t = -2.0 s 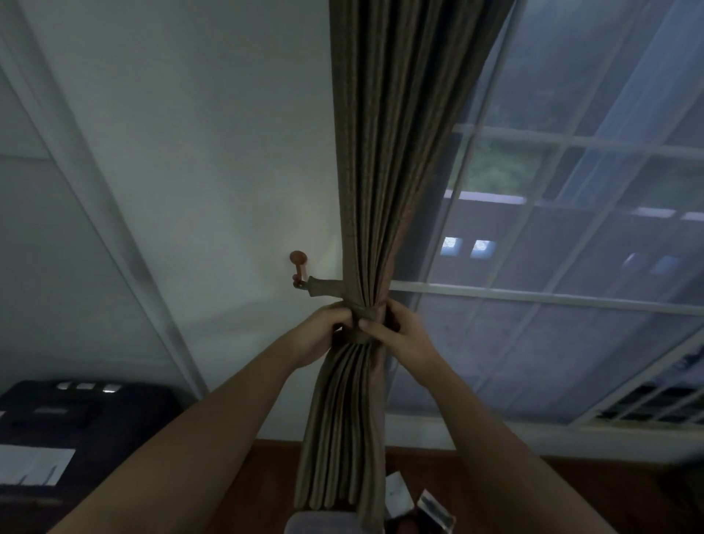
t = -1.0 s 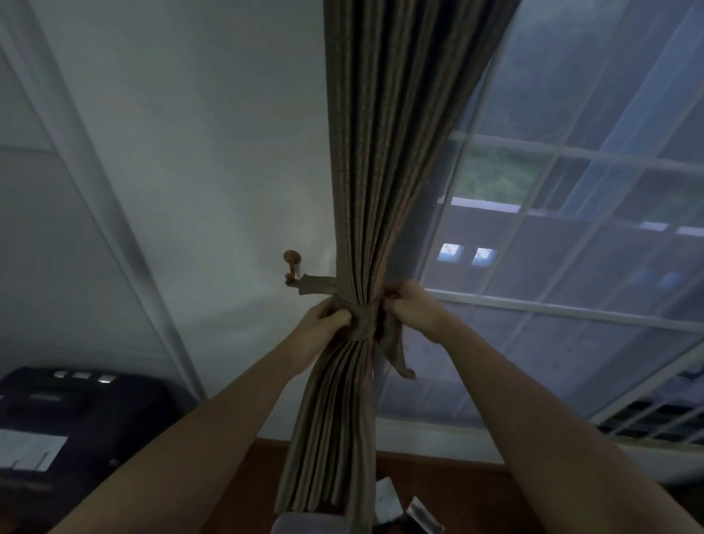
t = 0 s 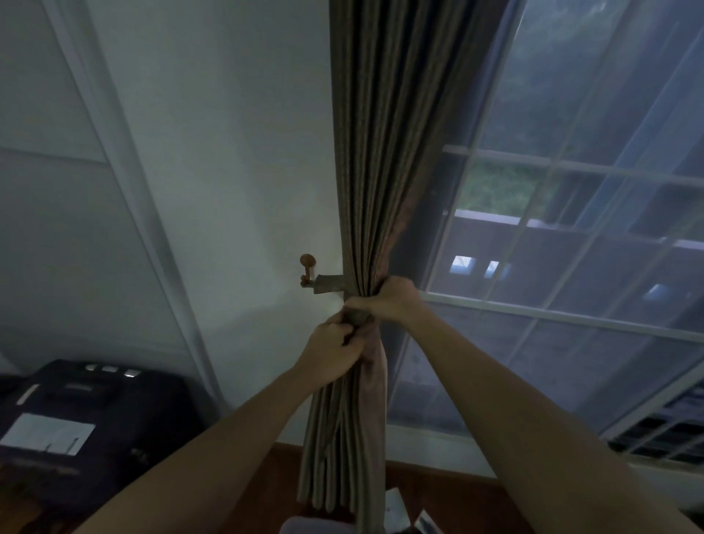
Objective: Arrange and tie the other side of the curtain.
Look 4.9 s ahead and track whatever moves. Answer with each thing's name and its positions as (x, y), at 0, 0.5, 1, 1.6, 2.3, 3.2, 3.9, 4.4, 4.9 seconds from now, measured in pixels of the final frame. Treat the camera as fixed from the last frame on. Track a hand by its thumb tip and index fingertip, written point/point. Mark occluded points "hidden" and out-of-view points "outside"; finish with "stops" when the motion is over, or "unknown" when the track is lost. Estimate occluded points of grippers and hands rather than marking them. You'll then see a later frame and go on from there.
brown pleated curtain: (372, 231) (377, 230) (376, 236) (378, 239) (383, 240) (384, 243) (378, 239) (376, 235) (376, 234)
brown fabric tieback: (355, 317) (356, 319) (341, 328) (329, 327) (343, 317) (349, 325) stops
left hand: (359, 327)/(354, 338) (355, 340)/(349, 336) (326, 310)/(313, 328) (291, 312)/(276, 316) (304, 275)/(300, 272) (303, 278)/(300, 272) (305, 288)/(300, 280) (308, 288)/(300, 291) (307, 294)/(304, 286)
right hand: (347, 300)/(362, 293) (354, 297)/(373, 270) (348, 294)/(372, 265) (352, 299)/(369, 271) (359, 294)/(374, 269) (361, 296)/(374, 272) (357, 294)/(369, 266) stops

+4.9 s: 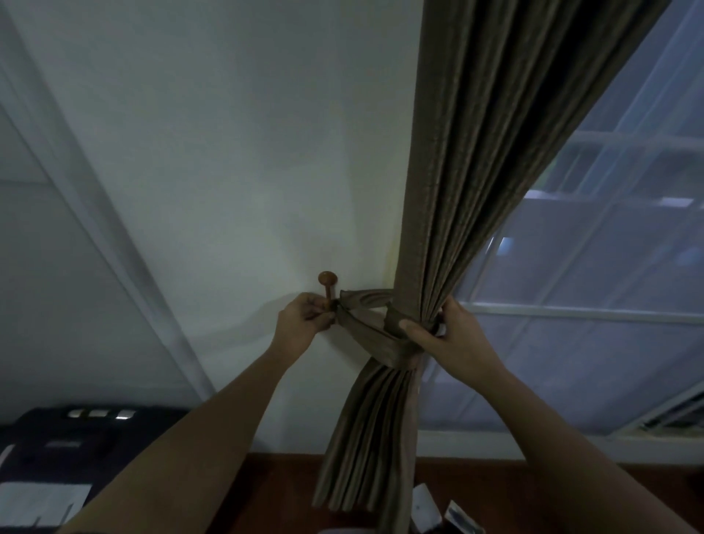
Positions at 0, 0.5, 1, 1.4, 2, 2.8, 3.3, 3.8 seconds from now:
brown pleated curtain: (436, 253) (417, 260) (414, 260) (414, 260) (414, 260) (370, 283) (382, 276) (374, 270)
left hand: (330, 317)/(326, 308) (327, 302)/(329, 312) (315, 307)/(319, 290) (373, 342)/(369, 339) (344, 345)/(346, 343) (345, 393)/(326, 402) (350, 395)/(353, 379) (349, 423)/(330, 388)
right hand: (403, 322)/(414, 287) (406, 360)/(422, 305) (423, 345)/(428, 325) (420, 341)/(425, 328) (448, 352)/(441, 344) (352, 388)/(345, 377) (373, 409)/(378, 363) (402, 423)/(396, 383)

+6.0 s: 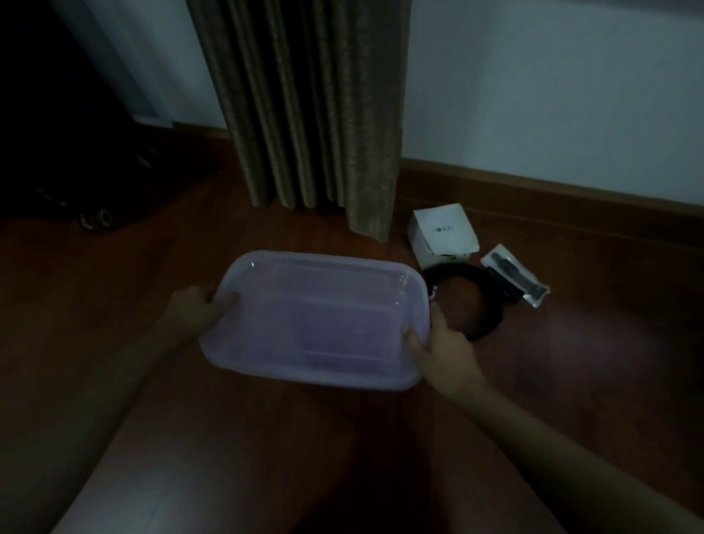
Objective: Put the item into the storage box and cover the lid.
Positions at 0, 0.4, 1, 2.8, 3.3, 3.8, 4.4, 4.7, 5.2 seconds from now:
clear purple storage box: (317, 326) (438, 430) (470, 443) (460, 434) (454, 433) (453, 434) (458, 435) stops
clear purple lid: (317, 318) (435, 418) (464, 427) (680, 388) (660, 393) (643, 398) stops
coiled black belt: (464, 301) (464, 301) (464, 301) (464, 301) (464, 301) (464, 301) (464, 301) (458, 302) (499, 313)
right hand: (408, 330)/(424, 303) (562, 469)/(563, 418) (572, 459)/(591, 429) outside unknown

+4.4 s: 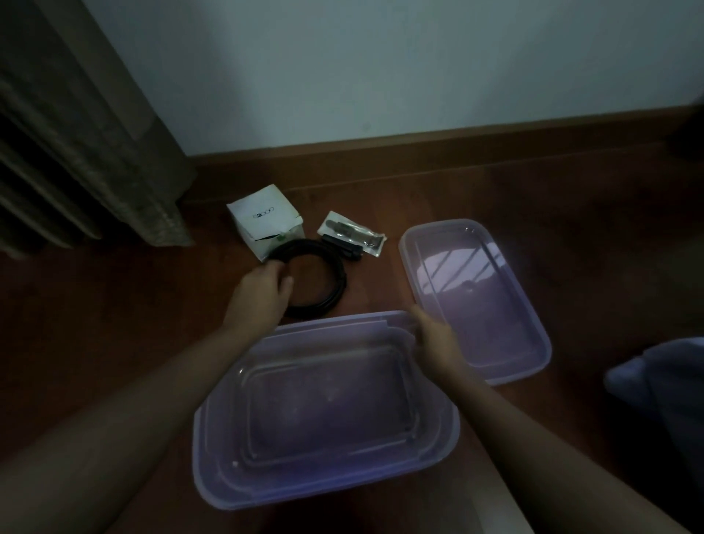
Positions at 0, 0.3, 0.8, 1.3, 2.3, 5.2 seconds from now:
clear purple storage box: (327, 408) (327, 409) (325, 406) (325, 411) (324, 411) (331, 394)
coiled black belt: (308, 279) (303, 278) (318, 271) (368, 388) (376, 384) (376, 384)
small white carton: (266, 220) (266, 220) (266, 220) (266, 220) (266, 220) (274, 387)
small black buckle: (342, 247) (342, 247) (342, 247) (342, 247) (347, 251) (376, 367)
left hand: (287, 273)/(270, 270) (291, 278)/(264, 289) (292, 287)/(297, 279) (343, 370)/(331, 353) (328, 262)/(341, 230) (234, 439)/(267, 410)

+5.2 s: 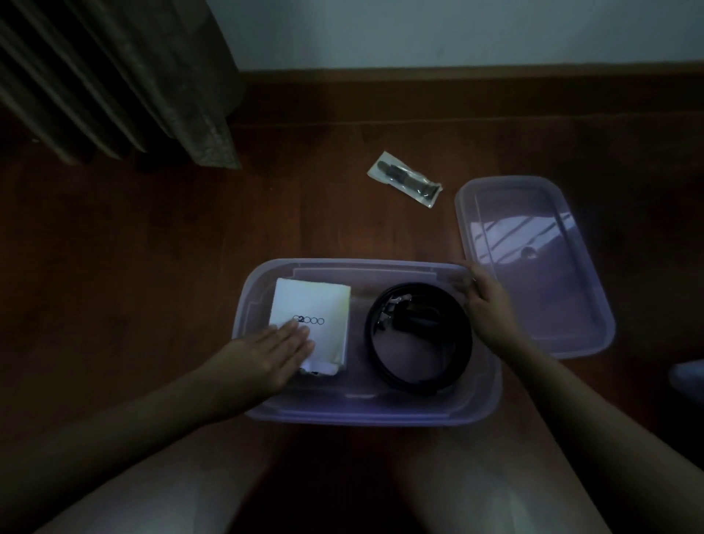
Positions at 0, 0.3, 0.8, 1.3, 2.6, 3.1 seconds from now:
clear packet with metal tool: (405, 179) (405, 179) (405, 179) (410, 182) (414, 290) (415, 286)
left hand: (268, 368)/(303, 346) (266, 380)/(306, 338) (397, 223)/(394, 202) (409, 184)/(404, 175) (408, 282)/(401, 275) (409, 274)/(411, 264)
right hand: (465, 278)/(449, 264) (466, 279)/(448, 263) (465, 283)/(448, 267) (465, 283)/(446, 263) (461, 275)/(448, 264) (449, 278)/(448, 261)

